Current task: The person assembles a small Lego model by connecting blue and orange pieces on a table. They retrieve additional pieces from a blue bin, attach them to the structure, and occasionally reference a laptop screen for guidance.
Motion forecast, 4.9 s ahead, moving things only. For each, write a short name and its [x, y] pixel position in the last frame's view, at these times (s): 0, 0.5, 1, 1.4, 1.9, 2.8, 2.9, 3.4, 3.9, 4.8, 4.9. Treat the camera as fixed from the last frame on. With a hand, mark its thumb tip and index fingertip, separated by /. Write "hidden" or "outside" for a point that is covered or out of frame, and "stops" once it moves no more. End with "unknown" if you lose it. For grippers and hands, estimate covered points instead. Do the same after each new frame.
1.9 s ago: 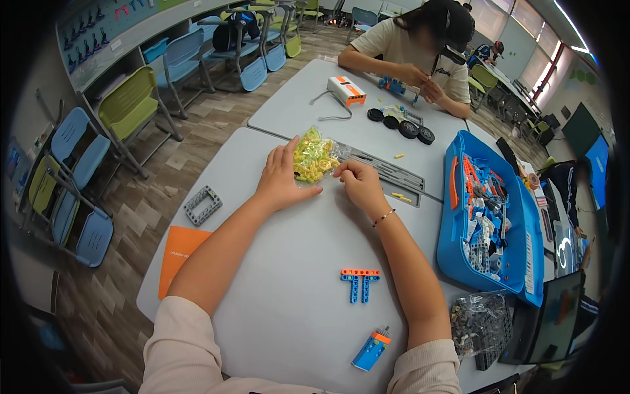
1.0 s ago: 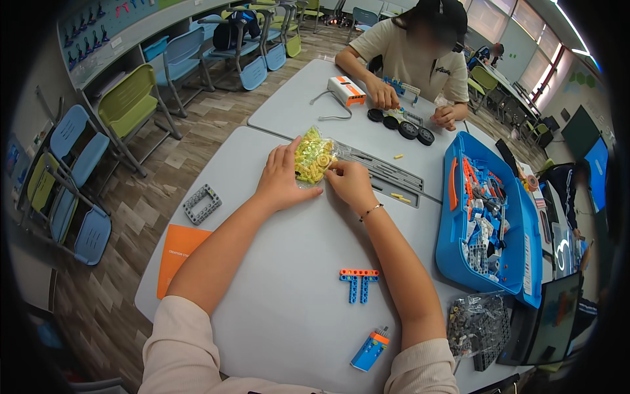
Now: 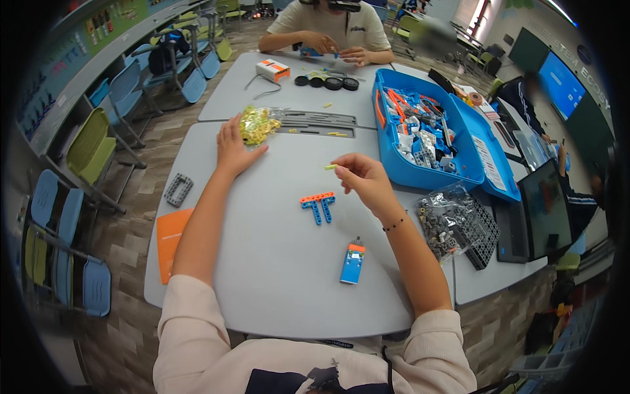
small yellow-green connector pin: [330, 167] [291, 141] hidden hidden hidden hidden hidden hidden hidden [358, 257] [359, 255]
left hand: [264, 148]/[238, 113] [264, 146]/[236, 113] [268, 152]/[240, 116] [269, 153]/[240, 114] [269, 152]/[240, 114] [334, 269]/[336, 224] [341, 281]/[342, 232] [341, 283]/[342, 241] stops
right hand: [336, 168]/[331, 166] [295, 141]/[293, 142] [277, 132]/[278, 128] [267, 142]/[266, 133] [269, 141]/[271, 139] [358, 263]/[357, 259] [356, 264]/[353, 258] [360, 267]/[352, 258] [361, 267]/[355, 260] [372, 263]/[366, 255] [370, 265]/[366, 257]

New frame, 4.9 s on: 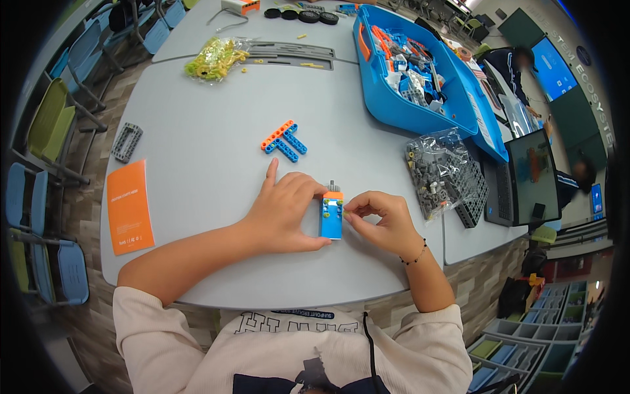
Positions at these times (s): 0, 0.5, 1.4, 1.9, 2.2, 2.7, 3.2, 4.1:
blue and orange T-shaped beam assembly: [282, 140] [282, 140] [282, 140] [286, 141] [327, 191] [332, 206] [334, 216] [332, 216]
left hand: [323, 241]/[322, 192] [322, 243]/[321, 196] [319, 246]/[319, 195] [271, 152]/[271, 135] [304, 196]/[313, 176] [311, 211]/[322, 194] [310, 222]/[324, 205] [311, 227]/[321, 210]
right hand: [352, 218]/[347, 207] [350, 230]/[346, 222] [339, 228]/[339, 217] [354, 212]/[353, 200] [358, 200]/[357, 169] [346, 211]/[341, 189] [349, 222]/[341, 200] [350, 225]/[342, 203]

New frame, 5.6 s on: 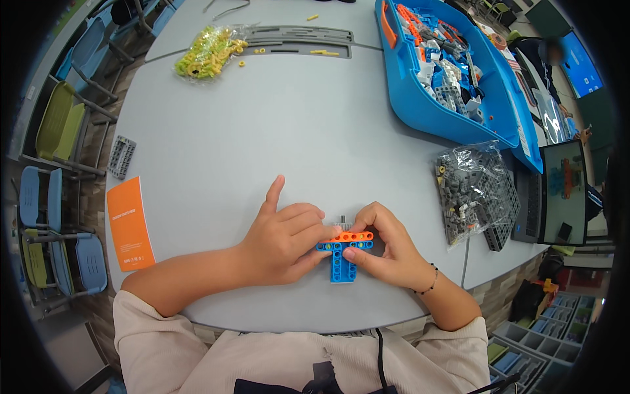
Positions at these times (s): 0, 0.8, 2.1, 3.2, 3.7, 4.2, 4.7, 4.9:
blue and orange T-shaped beam assembly: [344, 249] [347, 253] [343, 261] [342, 256] [340, 252] [350, 211] [321, 210] [312, 212]
blue motor block with gray gear: [343, 259] [345, 262] [340, 268] [339, 266] [338, 263] [348, 225] [324, 225] [318, 228]
left hand: [323, 253]/[333, 237] [325, 256]/[335, 239] [322, 262]/[338, 242] [335, 266]/[324, 244] [327, 248]/[326, 236] [328, 232]/[330, 190] [309, 220]/[315, 197] [304, 218]/[310, 198]
right hand: [346, 255]/[359, 235] [340, 261]/[355, 237] [338, 265]/[352, 244] [350, 260]/[360, 239] [357, 252]/[357, 238] [380, 217]/[383, 207] [355, 218]/[354, 207] [347, 222]/[346, 211]

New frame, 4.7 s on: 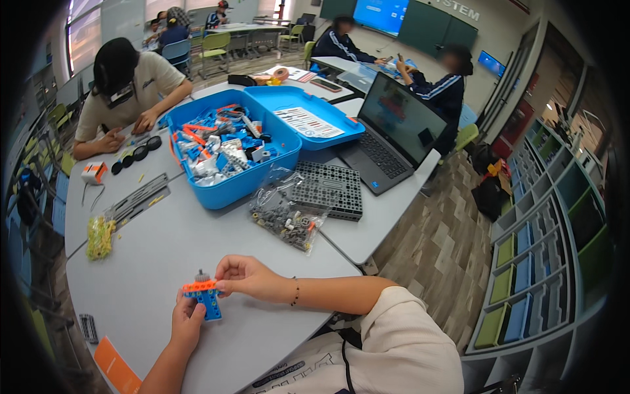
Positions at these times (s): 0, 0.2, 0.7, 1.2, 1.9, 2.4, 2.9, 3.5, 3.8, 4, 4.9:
blue and orange T-shaped beam assembly: [204, 295] [201, 299] [202, 296] [205, 298] [211, 302] [212, 303] [215, 298] [218, 294] [217, 294] [217, 292] [215, 289]
blue motor block with gray gear: [207, 300] [206, 305] [207, 301] [211, 304] [218, 309] [218, 307] [220, 304] [220, 298] stops
left hand: [204, 305]/[205, 291] [201, 306]/[203, 294] [213, 315]/[200, 287] [223, 326]/[191, 282] [206, 315]/[198, 296] [206, 314]/[198, 298] [209, 311]/[198, 296] [210, 307]/[199, 288] [210, 309]/[196, 289] [210, 309]/[195, 287] [206, 302]/[200, 284]
right hand: [217, 284]/[215, 279] [216, 290]/[214, 285] [216, 291]/[211, 281] [218, 292]/[208, 280] [223, 300]/[214, 284] [224, 300]/[215, 284] [231, 298]/[221, 281] [233, 293]/[224, 275] [236, 293]/[225, 277] [234, 290]/[225, 275] [232, 286]/[221, 270]

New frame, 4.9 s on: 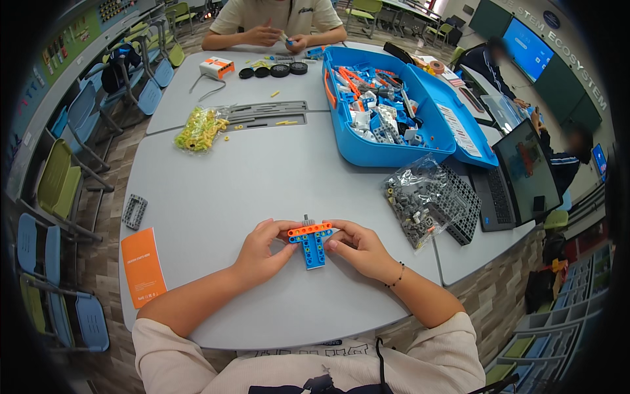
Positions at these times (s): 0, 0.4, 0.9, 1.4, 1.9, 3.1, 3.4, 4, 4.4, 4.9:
blue and orange T-shaped beam assembly: [311, 239] [302, 242] [305, 245] [302, 245] [299, 245] [298, 246] [299, 241] [309, 242] [312, 246] [300, 242]
blue motor block with gray gear: [312, 247] [303, 252] [303, 253] [301, 254] [300, 255] [297, 257] [298, 251] [304, 252] [308, 256] [301, 253]
left hand: [294, 247]/[299, 228] [283, 252]/[288, 232] [285, 270]/[301, 238] [289, 272]/[296, 253] [289, 276]/[288, 261] [281, 266]/[285, 255] [290, 268]/[293, 240] [313, 268]/[311, 227] [315, 272]/[316, 231] [209, 158]/[197, 131]
right hand: [331, 245]/[325, 224] [321, 250]/[316, 222] [320, 257]/[309, 234] [321, 255]/[309, 237] [323, 256]/[308, 239] [322, 257]/[309, 241] [328, 247]/[317, 232] [266, 141]/[261, 135] [239, 133]/[236, 128] [237, 132]/[233, 125]

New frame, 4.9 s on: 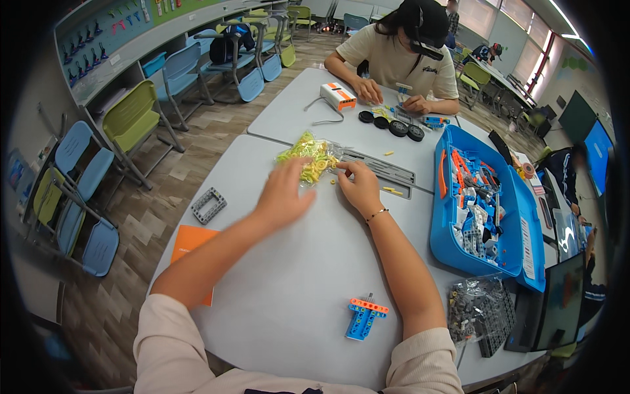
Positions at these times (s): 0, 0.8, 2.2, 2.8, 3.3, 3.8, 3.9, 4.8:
small yellow-green connector pin: hidden hidden hidden [377, 199] [369, 325] [359, 322] [358, 322] [356, 334]
left hand: [309, 192]/[307, 159] [294, 166]/[296, 149] unknown
right hand: [341, 175]/[339, 166] [317, 180]/[318, 175] [332, 170]/[336, 171] [383, 204]/[380, 203] [375, 330]/[376, 326] [365, 325]/[367, 323] [363, 326]/[365, 324] [359, 334]/[363, 334]

